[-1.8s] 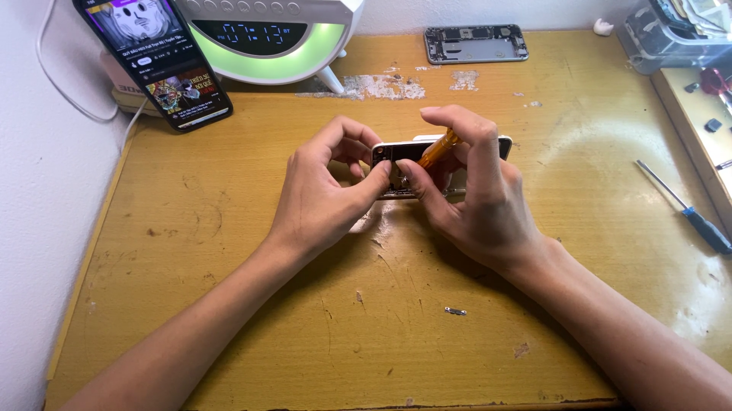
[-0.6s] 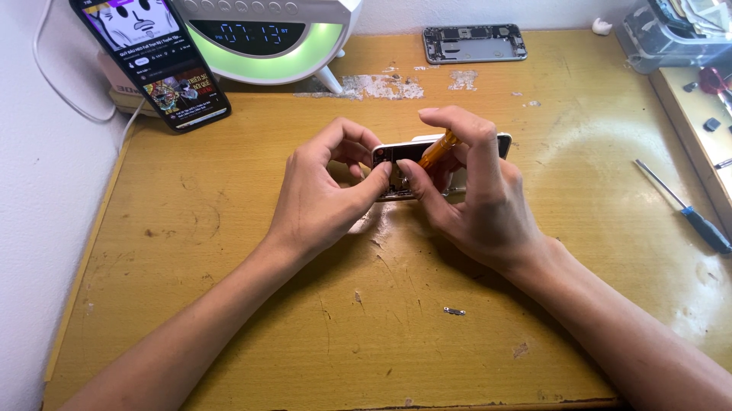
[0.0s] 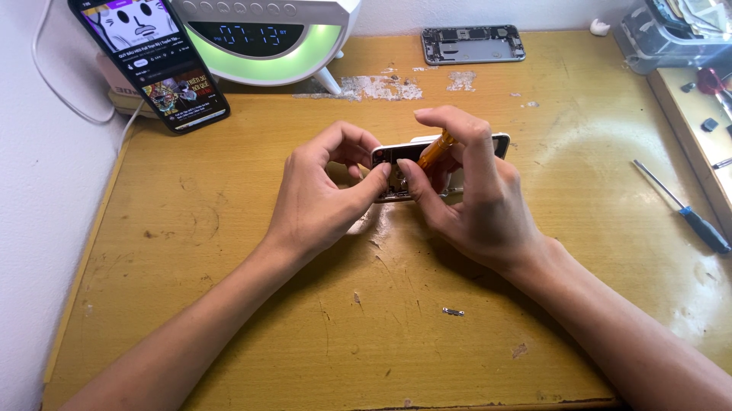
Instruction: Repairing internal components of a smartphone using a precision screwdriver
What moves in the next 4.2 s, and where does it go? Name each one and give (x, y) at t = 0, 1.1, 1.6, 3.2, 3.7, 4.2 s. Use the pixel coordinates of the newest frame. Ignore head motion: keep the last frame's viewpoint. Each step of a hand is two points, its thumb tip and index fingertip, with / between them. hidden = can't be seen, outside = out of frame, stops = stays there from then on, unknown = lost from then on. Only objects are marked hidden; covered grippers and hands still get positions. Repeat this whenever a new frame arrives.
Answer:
orange precision screwdriver: (433, 152) (402, 143) (396, 148) (487, 268) (478, 278) (478, 267)
left hand: (387, 166)/(376, 163) (386, 164)/(380, 162) (388, 162)/(381, 160) (407, 260)/(402, 260) unknown
right hand: (409, 167)/(428, 119) (385, 132)/(370, 88) (388, 128)/(359, 88) (455, 327)/(454, 301) (455, 323)/(469, 314) (455, 313)/(470, 303)

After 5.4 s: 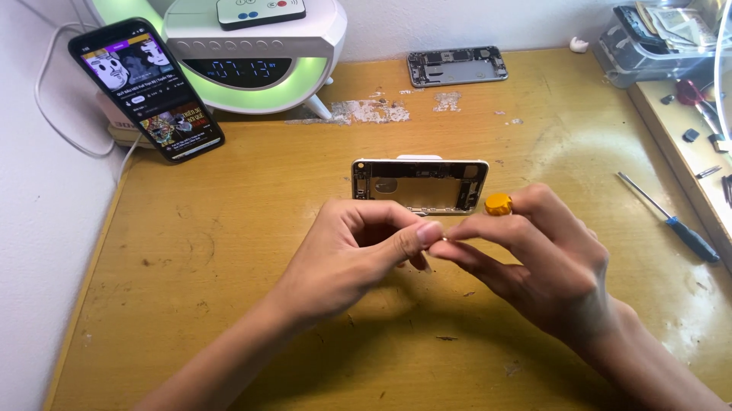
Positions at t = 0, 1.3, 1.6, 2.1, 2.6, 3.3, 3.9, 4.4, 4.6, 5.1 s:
orange precision screwdriver: (499, 205) (454, 197) (457, 186) (470, 290) (476, 275) (507, 237) (491, 209) (476, 197) (481, 194) (481, 190)
small silver metal bracket: (444, 239) (409, 209) (412, 211) hidden hidden hidden hidden hidden hidden hidden
thin dark metal strip: (446, 338) (446, 338) (446, 338) (446, 338) (449, 310) (453, 269) (445, 243) hidden hidden hidden
left hand: (433, 230)/(436, 249) (389, 221)/(397, 209) (391, 227)/(401, 210) (390, 231)/(402, 213) (422, 261)/(432, 253) (446, 266)/(447, 270) (434, 244)/(435, 240) (396, 224)/(402, 217) (387, 220)/(396, 210) (374, 210)/(373, 206)
right hand: (443, 242)/(460, 223) (454, 216)/(429, 203) (440, 217)/(432, 200) (449, 350)/(448, 335) (454, 321)/(467, 306) (463, 269)/(477, 254) (460, 251)/(462, 235) (464, 213)/(457, 208) (465, 211)/(458, 204) (460, 215)/(455, 201)

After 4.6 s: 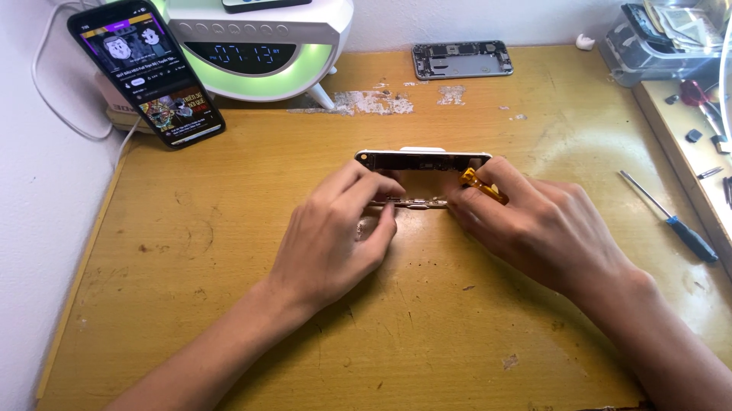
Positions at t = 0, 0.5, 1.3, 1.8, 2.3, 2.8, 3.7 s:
orange precision screwdriver: (485, 187) (485, 183) (433, 196) (433, 215) (475, 181) (480, 178) (483, 180)
left hand: (390, 210)/(399, 200) (377, 200)/(377, 195) (355, 174)/(346, 163) (359, 187)/(356, 163) (411, 242)/(408, 225) (421, 237)/(416, 232) (419, 232)/(417, 229)
right hand: (468, 204)/(462, 196) (463, 208)/(459, 193) (409, 215)/(442, 139) (411, 225)/(428, 159) (443, 191)/(497, 114) (449, 186)/(501, 117) (448, 193)/(505, 125)

